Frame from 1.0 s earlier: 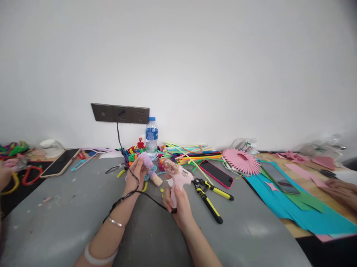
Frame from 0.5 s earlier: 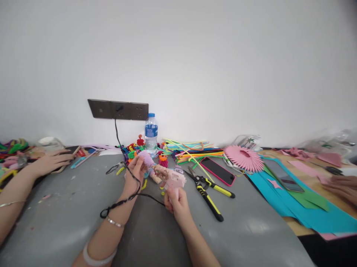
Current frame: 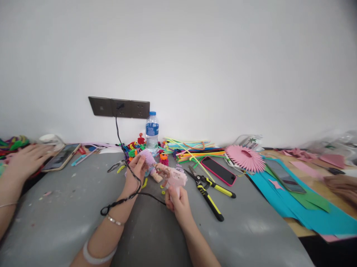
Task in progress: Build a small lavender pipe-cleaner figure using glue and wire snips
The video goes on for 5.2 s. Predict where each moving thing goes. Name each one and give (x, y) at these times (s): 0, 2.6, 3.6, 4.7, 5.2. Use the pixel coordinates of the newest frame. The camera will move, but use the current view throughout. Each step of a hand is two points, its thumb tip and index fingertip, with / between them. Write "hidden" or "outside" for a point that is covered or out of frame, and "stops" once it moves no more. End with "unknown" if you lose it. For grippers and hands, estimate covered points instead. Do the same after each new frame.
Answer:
pink hot glue gun: (173, 177) (75, 202) stops
lavender coiled pipe-cleaner figure: (148, 157) (153, 160) (155, 164) stops
short lavender pipe-cleaner strip: hidden hidden (176, 169) (163, 165) (165, 165)
left hand: (145, 156)/(146, 152) (144, 156)/(146, 153) (152, 160)/(152, 159) (151, 160)/(153, 157) (138, 161)/(140, 162)
right hand: (170, 185)/(162, 190) (156, 176)/(154, 181) (181, 172)/(181, 174) (162, 165)/(159, 168) (162, 165)/(165, 168)

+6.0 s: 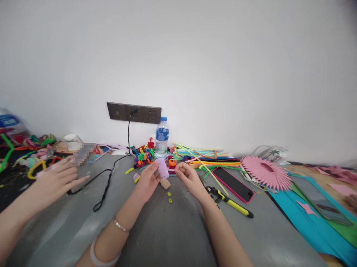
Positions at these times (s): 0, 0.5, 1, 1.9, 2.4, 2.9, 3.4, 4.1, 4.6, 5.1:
short lavender pipe-cleaner strip: (172, 172) (174, 175) (172, 176) (173, 175) (172, 175) (175, 174) (176, 173) stops
left hand: (158, 163)/(160, 163) (157, 161)/(158, 160) (160, 164)/(161, 162) (162, 165)/(163, 163) (161, 165)/(163, 163) (161, 165)/(162, 162) (161, 164)/(160, 159) (167, 171)/(162, 157) stops
right hand: (175, 169)/(177, 172) (181, 169)/(181, 172) (174, 173)/(175, 177) (172, 175)/(176, 176) (171, 175)/(176, 176) (172, 173)/(177, 176) (172, 172)/(177, 175) stops

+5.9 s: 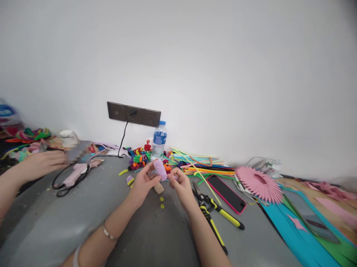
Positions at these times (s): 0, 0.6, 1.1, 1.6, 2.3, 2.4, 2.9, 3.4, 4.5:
short lavender pipe-cleaner strip: (171, 177) (170, 176) (168, 178) (168, 180) (166, 183) (166, 183) (166, 183) (167, 186) (166, 187)

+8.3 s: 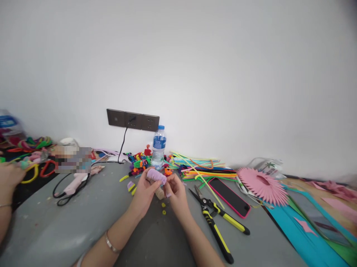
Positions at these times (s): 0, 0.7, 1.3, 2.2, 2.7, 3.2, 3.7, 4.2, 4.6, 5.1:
short lavender pipe-cleaner strip: (166, 191) (162, 192) (161, 192) (163, 186) (165, 185) (165, 182) (165, 181) (164, 182) (164, 184) (160, 188)
right hand: (164, 180)/(167, 185) (159, 184)/(162, 183) (160, 186)/(159, 181) (158, 187)/(157, 179) (159, 185)/(158, 179) (161, 184)/(158, 181) (161, 184)/(159, 184) (160, 184)/(160, 187) (159, 185)/(163, 188) (156, 190)/(156, 194)

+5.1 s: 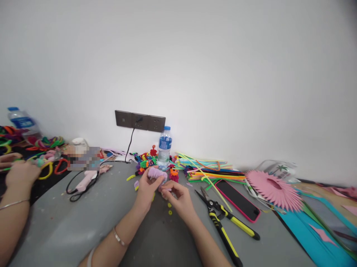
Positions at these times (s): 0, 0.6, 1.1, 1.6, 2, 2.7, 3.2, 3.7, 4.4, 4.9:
lavender coiled pipe-cleaner figure: (157, 174) (161, 177) (164, 178) (166, 179) (164, 178) (164, 178) (163, 179) (162, 178) stops
short lavender pipe-cleaner strip: (167, 188) (170, 185) (174, 184) (174, 184) (173, 182) (173, 182) stops
left hand: (164, 176)/(157, 168) (167, 181)/(160, 171) (171, 185)/(165, 172) (172, 183)/(168, 173) (170, 181)/(166, 171) (170, 181)/(166, 171) (170, 181)/(165, 171) (168, 180)/(163, 171) (168, 179)/(162, 169) (166, 178)/(161, 169)
right hand: (162, 189)/(162, 193) (171, 184)/(170, 188) (175, 182)/(176, 183) (176, 179)/(176, 183) (176, 180)/(175, 184) (174, 180)/(174, 184) (174, 181)/(175, 182) (172, 182)/(172, 182) (170, 183)/(171, 181) (174, 180)/(171, 176)

